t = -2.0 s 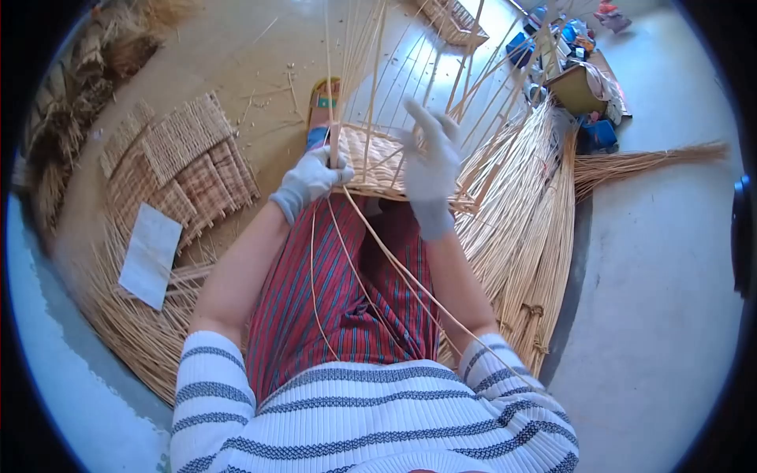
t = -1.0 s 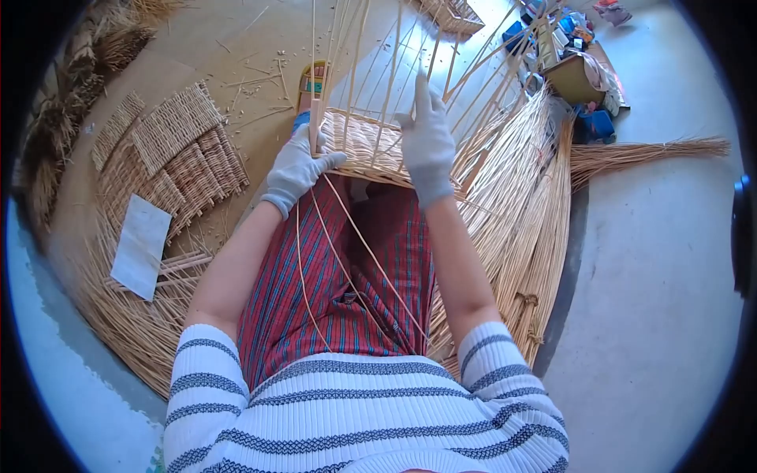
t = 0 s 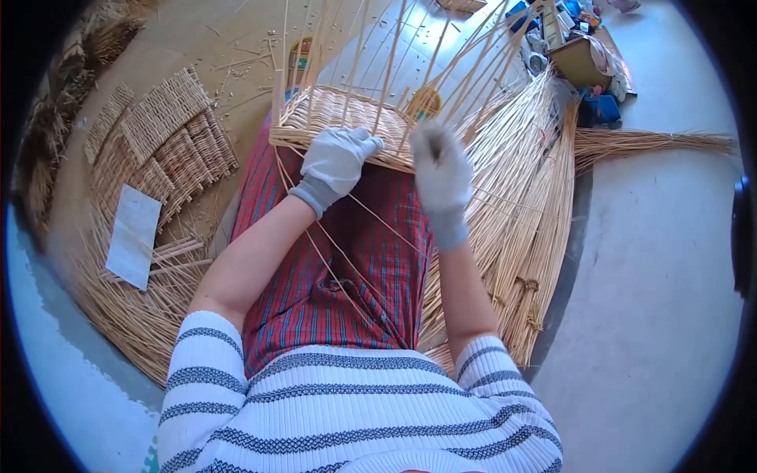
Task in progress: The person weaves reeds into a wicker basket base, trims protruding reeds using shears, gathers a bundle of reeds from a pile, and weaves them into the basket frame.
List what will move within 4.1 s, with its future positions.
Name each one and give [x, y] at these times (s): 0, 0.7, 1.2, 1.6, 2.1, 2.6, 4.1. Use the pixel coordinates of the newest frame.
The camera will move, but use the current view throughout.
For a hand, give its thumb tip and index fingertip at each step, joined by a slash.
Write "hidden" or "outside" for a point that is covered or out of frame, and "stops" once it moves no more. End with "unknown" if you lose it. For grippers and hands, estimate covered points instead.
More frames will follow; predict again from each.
wicker basket base with upright stakes: [349, 121] [368, 129] [365, 124] [362, 129] [368, 133] [361, 130] [343, 127]
left hand: [363, 152]/[373, 145] [396, 168]/[407, 151] [387, 167]/[411, 150] [417, 176]/[417, 166] [423, 178]/[437, 151] [413, 174]/[429, 154] [383, 180]/[403, 156]
right hand: [412, 137]/[424, 122] [453, 211]/[455, 193] [465, 160]/[475, 146] [423, 101]/[428, 101] [481, 130]/[498, 109] [491, 114]/[532, 97] [406, 193]/[415, 183]

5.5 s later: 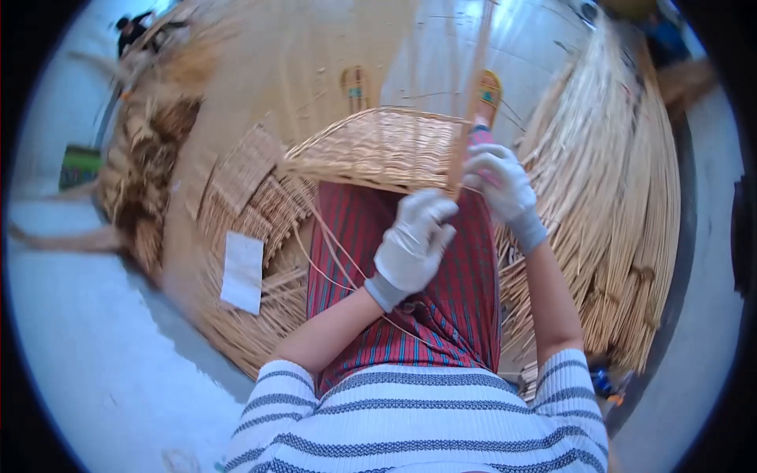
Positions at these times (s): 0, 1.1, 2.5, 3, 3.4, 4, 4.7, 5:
wicker basket base with upright stakes: [384, 150] [373, 167] [373, 167] [373, 167] [401, 150] [409, 148] stops
long thin weaving reed: hidden hidden [291, 325] [313, 254] [556, 208] [511, 213] [512, 194] [496, 189]
left hand: [445, 228]/[451, 205] [381, 299]/[380, 295] [283, 321]/[280, 317] [281, 279]/[283, 268] [473, 231]/[476, 205] [464, 231]/[461, 229] [489, 195]/[491, 162] [487, 193]/[488, 165]
right hand: [469, 178]/[470, 165] [466, 241]/[473, 234] [326, 335]/[316, 326] [363, 300]/[354, 260] [628, 260]/[629, 255] [550, 236]/[554, 230] [514, 204]/[524, 173] [505, 194]/[506, 190]

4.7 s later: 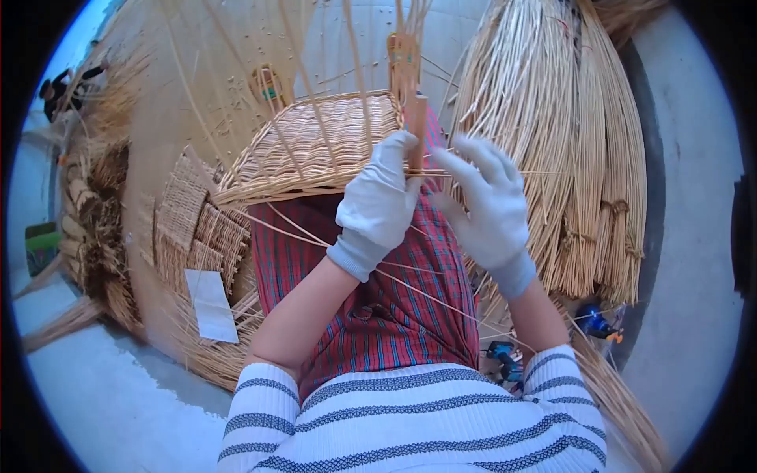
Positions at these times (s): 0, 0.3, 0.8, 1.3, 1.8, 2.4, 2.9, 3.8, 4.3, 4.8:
wicker basket base with upright stakes: [328, 148] [323, 145] [332, 147] [301, 140] [300, 148] [320, 138] [332, 129] [329, 133] [324, 139] [336, 134]
long thin weaving reed: [444, 173] [424, 170] [423, 177] [356, 161] hidden hidden hidden hidden hidden hidden
left hand: [417, 180]/[409, 142] [414, 178]/[409, 145] [419, 172]/[414, 153] [307, 172]/[293, 155] [219, 262]/[210, 252] [243, 213]/[237, 207] [247, 209]/[239, 207] [248, 210]/[238, 212] [253, 210]/[239, 215] [261, 210]/[237, 210]
right hand: [444, 189]/[449, 151] [435, 174]/[437, 167] [420, 151]/[423, 99] [384, 173]/[388, 132] [360, 158]/[354, 137] [278, 219]/[268, 206] [242, 180]/[204, 152] [265, 173]/[263, 134] [296, 189]/[285, 168] [297, 207]/[316, 155]

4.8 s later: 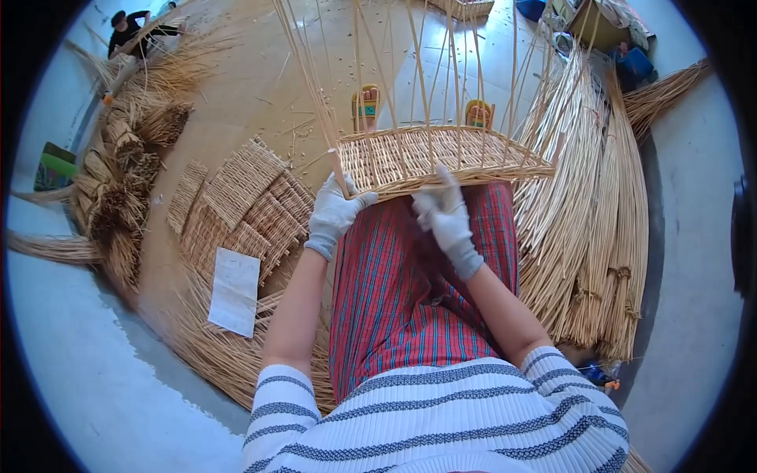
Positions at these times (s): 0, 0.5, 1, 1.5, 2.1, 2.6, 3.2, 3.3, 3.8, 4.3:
wicker basket base with upright stakes: [438, 161] [435, 161] [457, 160] [464, 158] [447, 156] [438, 156] [442, 159] [440, 157] [437, 158] [431, 155]
red-handled pruning shears: hidden hidden [501, 337] [500, 345] [498, 355] [535, 294] [486, 200] [479, 195] [453, 183] [428, 186]
small bunch of reed offcuts: hidden hidden hidden hidden hidden hidden [478, 233] [473, 227] [464, 228] [460, 232]
left hand: [377, 195]/[352, 189] [372, 192]/[349, 192] [401, 191]/[396, 161] [436, 185]/[432, 166] [430, 181]/[436, 159] [484, 182]/[489, 174] [465, 220]/[474, 209] [460, 215]/[469, 206] [451, 218]/[462, 209] [449, 223]/[459, 209]
right hand: [420, 198]/[439, 166] [454, 173]/[442, 154] [521, 304]/[521, 296] [484, 334]/[498, 339] [494, 355]/[498, 352] [526, 302]/[537, 281] [489, 218]/[511, 181] [480, 213]/[503, 177] [455, 205]/[473, 177] [444, 198]/[450, 189]

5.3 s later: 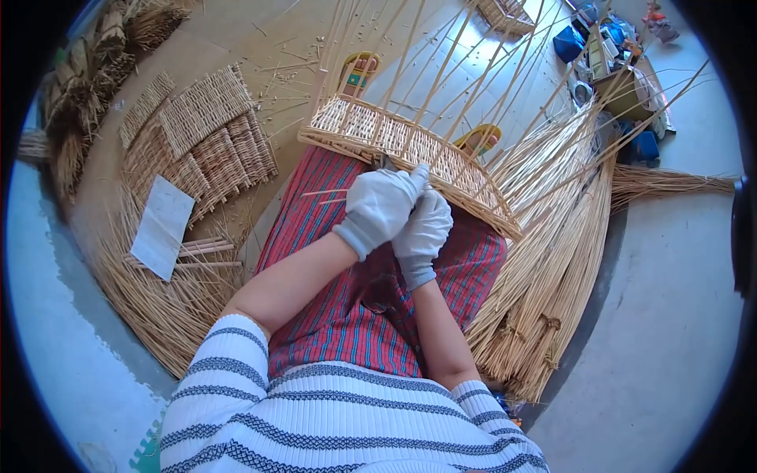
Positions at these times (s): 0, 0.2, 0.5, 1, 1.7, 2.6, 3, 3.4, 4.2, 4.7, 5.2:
wicker basket base with upright stakes: [412, 149] [410, 149] [410, 151] [425, 162] [392, 163] [432, 199] [430, 201] [433, 212] [432, 225] [431, 231] [414, 199]
red-handled pruning shears: [388, 167] [386, 167] [383, 168] [552, 239] [542, 241] [516, 284] [462, 330] [455, 297] [401, 277] [393, 273] [458, 327]
bunch of long reed offcuts: hidden hidden hidden hidden hidden [402, 309] [391, 295] [407, 341] [375, 359] [380, 369] [436, 302]
left hand: [415, 191]/[413, 176] [409, 196]/[410, 184] [410, 203]/[411, 192] [248, 195]/[222, 168] [467, 275]/[480, 240] [366, 259]/[352, 203] [426, 333]/[445, 324] [421, 373]/[440, 369] [398, 400]/[397, 395] [417, 419]/[422, 399] [455, 309]/[496, 290]
right hand: [405, 198]/[420, 194] [394, 200]/[420, 184] [393, 202]/[405, 195] [539, 233]/[537, 232] [520, 261]/[507, 232] [496, 286]/[502, 269] [441, 352]/[450, 331] [437, 305]/[484, 290] [391, 300]/[429, 276] [388, 298]/[422, 279] [445, 337]/[466, 335]

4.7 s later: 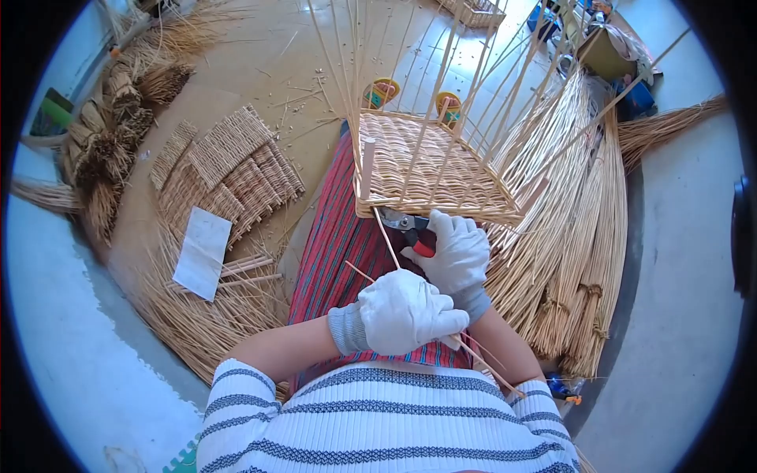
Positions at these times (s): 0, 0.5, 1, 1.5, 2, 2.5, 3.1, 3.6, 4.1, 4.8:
wicker basket base with upright stakes: [426, 169] [419, 169] [435, 169] [435, 169] [428, 170] [428, 168] [434, 156] [434, 156] [438, 152] [444, 143]
red-handled pruning shears: [410, 226] [490, 287] [498, 254] [511, 255] [544, 273] [519, 190] [502, 237] [515, 213] [521, 218] [496, 204]
bunch of long reed offcuts: [408, 302] [458, 254] [466, 282] [452, 293] [452, 278] [336, 248] [445, 245] [449, 242] [457, 238] [447, 267]
left hand: [452, 349]/[452, 325] [476, 256]/[510, 232] [475, 284]/[491, 275] [491, 304]/[515, 276] [471, 258]/[477, 234] [335, 180]/[332, 148] [471, 247]/[491, 219] [475, 238]/[481, 234] [475, 235]/[476, 231] [469, 268]/[467, 261]
right hand: [410, 251]/[435, 225] [478, 298]/[498, 293] [498, 262]/[527, 242] [503, 261]/[518, 250] [529, 273]/[525, 264] [506, 194]/[506, 189] [495, 249]/[499, 242] [505, 225]/[504, 217] [517, 227]/[535, 212] [495, 216]/[509, 198]

